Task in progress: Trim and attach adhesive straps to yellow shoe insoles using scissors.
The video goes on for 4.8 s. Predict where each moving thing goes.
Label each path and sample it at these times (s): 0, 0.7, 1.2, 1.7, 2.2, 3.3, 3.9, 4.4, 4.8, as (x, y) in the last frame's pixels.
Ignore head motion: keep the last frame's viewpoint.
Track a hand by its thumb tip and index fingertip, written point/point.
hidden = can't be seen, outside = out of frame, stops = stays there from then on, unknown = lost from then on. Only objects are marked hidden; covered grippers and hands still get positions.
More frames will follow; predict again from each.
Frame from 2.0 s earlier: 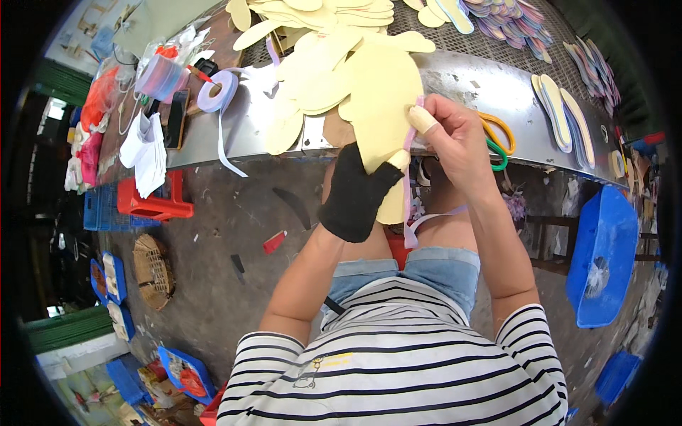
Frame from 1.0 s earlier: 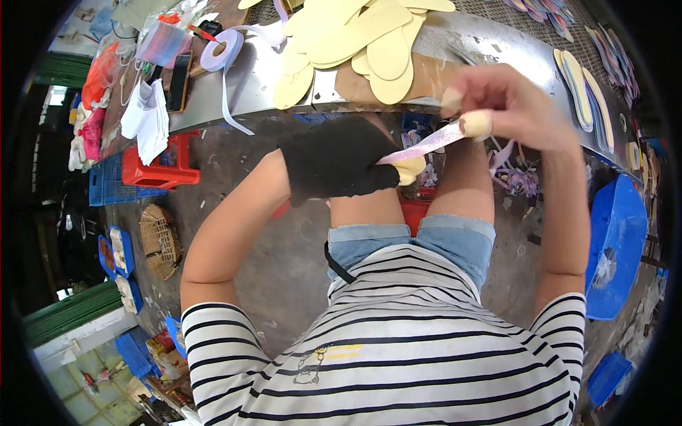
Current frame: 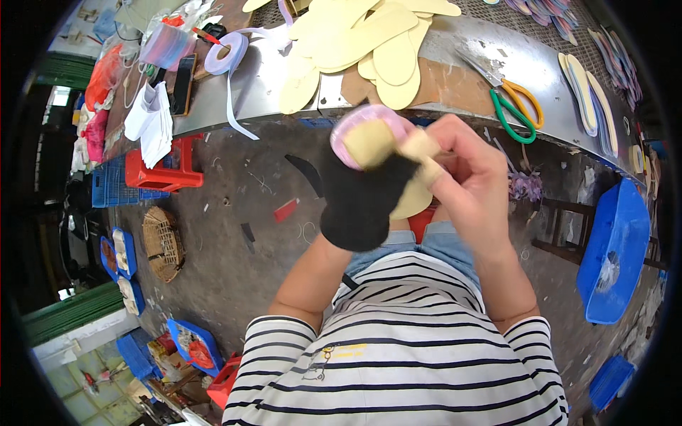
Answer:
yellow insole: (386, 160) (368, 127) (334, 105) (360, 126) (339, 164) (369, 138) (407, 104) (445, 171) (434, 157)
green and orange scissors: (503, 94) (503, 94) (503, 94) (503, 94) (502, 90) (493, 132) (502, 77) stops
pink adhesive strap: (378, 111) (360, 72) (334, 79) (384, 119) (354, 156) (392, 122) (419, 78) (468, 150) (456, 135)
left hand: (415, 148)/(405, 121) (388, 79)/(373, 76) (347, 95)/(366, 86) (387, 138)/(390, 131) (326, 132)/(355, 139) (368, 114)/(383, 118) (429, 119)/(425, 99) (444, 136)/(449, 128) (427, 107)/(429, 117)
right hand: (413, 166)/(416, 158) (410, 147)/(411, 145) (424, 113)/(418, 109) (423, 135)/(416, 137) (523, 116)/(524, 100) (481, 155)/(502, 148) (444, 128)/(453, 141) (452, 82)/(462, 102) (447, 121)/(456, 140)

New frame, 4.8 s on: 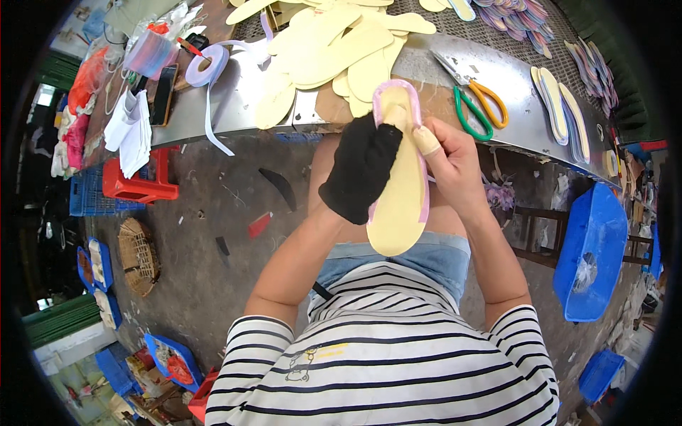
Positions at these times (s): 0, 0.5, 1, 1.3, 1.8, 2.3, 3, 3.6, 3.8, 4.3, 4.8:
yellow insole: (401, 170) (387, 160) (406, 193) (401, 186) (389, 168) (397, 172) (405, 201) (443, 171) (452, 166) stops
green and orange scissors: (469, 93) (469, 93) (469, 93) (469, 93) (469, 93) (469, 93) (469, 93) (467, 88) (516, 91) (514, 89) (510, 87)
pink adhesive strap: (422, 149) (406, 144) (427, 185) (423, 177) (406, 149) (406, 144) (425, 187) (465, 159) (473, 156) stops
left hand: (394, 123)/(397, 132) (408, 118)/(399, 126) (426, 168)/(422, 151) (404, 112)/(404, 115) (387, 94)/(390, 98) (342, 83)/(395, 104) (384, 130)/(400, 147) (441, 163)/(447, 159) (456, 153)/(456, 154) (458, 146)/(456, 155) (447, 164)/(447, 170)
right hand: (413, 137)/(422, 154) (405, 170)/(416, 184) (426, 126)/(425, 132) (421, 131)/(426, 145) (404, 163)/(407, 169) (411, 194)/(404, 195) (429, 135)/(424, 136) (483, 106)/(487, 86) (520, 99)/(520, 81) (512, 96)/(510, 81) (510, 92)/(502, 73)

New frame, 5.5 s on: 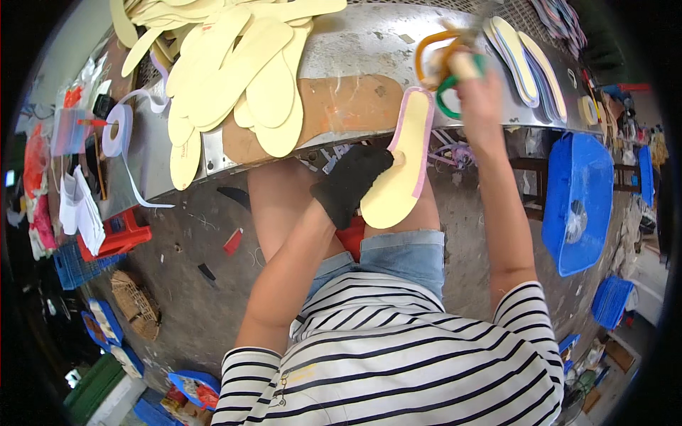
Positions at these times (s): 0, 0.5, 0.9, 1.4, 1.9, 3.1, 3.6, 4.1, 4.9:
yellow insole: (403, 162) (396, 156) (394, 155) (398, 152) (359, 189) hidden hidden hidden hidden
yellow insole: (243, 70) (243, 70) (243, 70) (243, 70) (243, 70) (243, 70) (245, 56) (239, 52) (287, 69)
green and orange scissors: (460, 53) (449, 51) (452, 37) (458, 60) (431, 55) stops
pink adhesive strap: (426, 144) (421, 139) (417, 135) (417, 133) (384, 190) hidden hidden hidden hidden
pink adhesive strap: hidden hidden hidden hidden hidden (327, 211) (288, 108) (329, 134) (373, 204)
left hand: (391, 153)/(395, 163) (388, 146)/(393, 156) (387, 154)/(392, 156) (390, 154)/(399, 155) (340, 189)/(349, 167) (300, 180)/(321, 172) (252, 76)/(240, 53) (213, 75)/(211, 41) (313, 142)/(324, 156)
right hand: (458, 63)/(450, 41) (455, 56)/(436, 54) (442, 52)/(426, 46) (453, 73)/(439, 67) (400, 187)/(375, 146) (314, 175)/(294, 169) (286, 106)/(282, 97) (316, 90)/(307, 83) (352, 121)/(341, 112)

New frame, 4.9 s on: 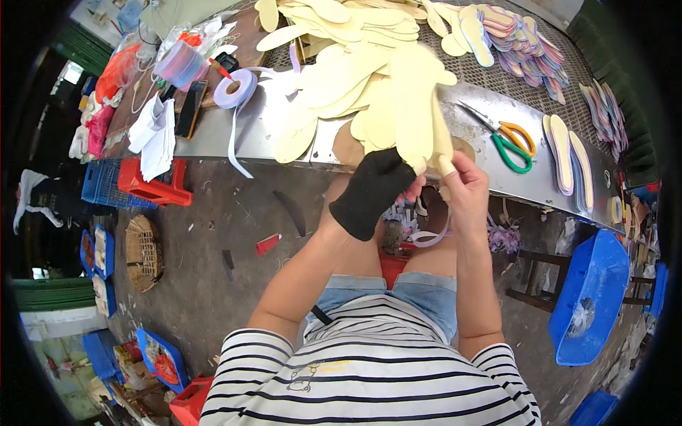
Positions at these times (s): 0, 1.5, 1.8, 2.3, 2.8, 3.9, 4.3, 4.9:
yellow insole: (413, 112) (390, 164) (387, 166) (397, 178) (391, 162) (326, 138) (324, 145) (360, 147)
pink adhesive strap: (437, 226) (437, 166) (423, 160) (429, 171) (422, 165) (363, 155) (367, 170) (386, 177)
left hand: (418, 164)/(418, 178) (393, 169)/(386, 144) (392, 175)/(387, 147) (400, 180)/(392, 151) (407, 140)/(413, 119) (342, 126)/(362, 119) (341, 134)/(361, 126) (394, 158)/(390, 145)
right hand: (442, 162)/(436, 154) (442, 169)/(436, 155) (427, 164)/(423, 151) (426, 166)/(428, 165) (432, 154)/(426, 149) (403, 184)/(394, 181) (403, 199)/(400, 200) (389, 194)/(396, 204)

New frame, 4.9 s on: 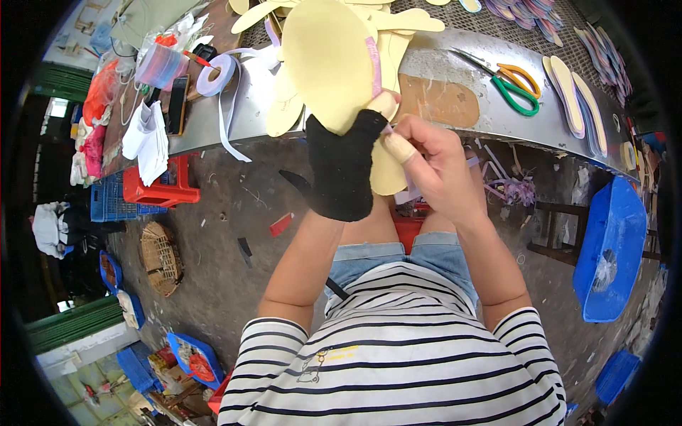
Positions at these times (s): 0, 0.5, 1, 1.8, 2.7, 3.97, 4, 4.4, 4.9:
yellow insole: (350, 98) (392, 110) (353, 100) (367, 225) (375, 169) (320, 140) (321, 141) (355, 174) (364, 176)
pink adhesive strap: (384, 126) (419, 160) (385, 113) (414, 176) (374, 114) (330, 116) (331, 117) (378, 167) (379, 154)
left hand: (388, 102)/(382, 90) (417, 142)/(407, 119) (397, 122)/(380, 87) (388, 228)/(375, 222) (367, 148)/(365, 114) (353, 137)/(362, 127) (355, 138)/(362, 127) (370, 171)/(381, 170) (361, 149)/(378, 147)
right hand: (390, 145)/(400, 156) (423, 100)/(422, 109) (399, 138)/(395, 112) (454, 143)/(455, 134) (414, 180)/(418, 170) (404, 153)/(400, 153) (402, 156)/(399, 156) (440, 101)/(430, 98) (529, 95)/(522, 73)

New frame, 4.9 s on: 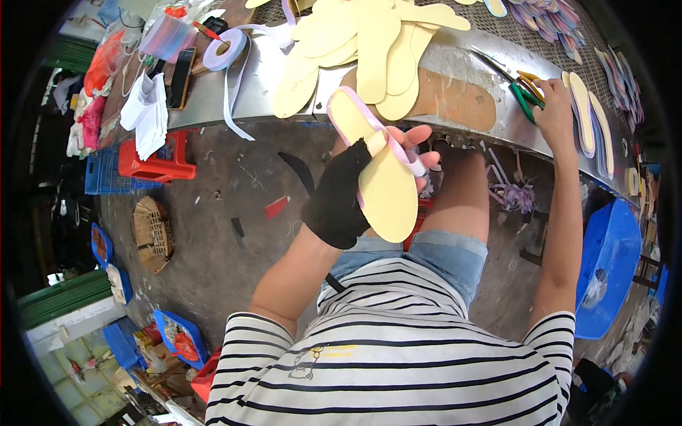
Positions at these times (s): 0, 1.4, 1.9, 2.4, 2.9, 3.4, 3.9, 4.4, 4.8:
yellow insole: (378, 168) (378, 145) (393, 124) (430, 155) (436, 196) (432, 190) (408, 169) (433, 194) (435, 195)
green and orange scissors: (519, 85) (508, 107) stops
pink adhesive strap: (396, 147) (405, 140) (408, 100) (448, 125) (466, 180) (458, 176) (426, 148) (427, 179) (453, 186)
left hand: (378, 140)/(395, 139) (388, 135)/(404, 133) (422, 131)/(429, 127) (442, 170)/(439, 151) (440, 163)/(437, 166) (452, 114)/(442, 118) (402, 100)/(412, 106) (421, 103)/(439, 113) (420, 134)/(426, 135)
right hand: (545, 105)/(541, 82) (509, 124)/(519, 117) (453, 158)/(459, 169) (455, 144)/(457, 154) (464, 126)/(467, 136) (467, 131)/(464, 140) (415, 172)/(430, 180) (434, 182)/(432, 188) (448, 127)/(440, 136)

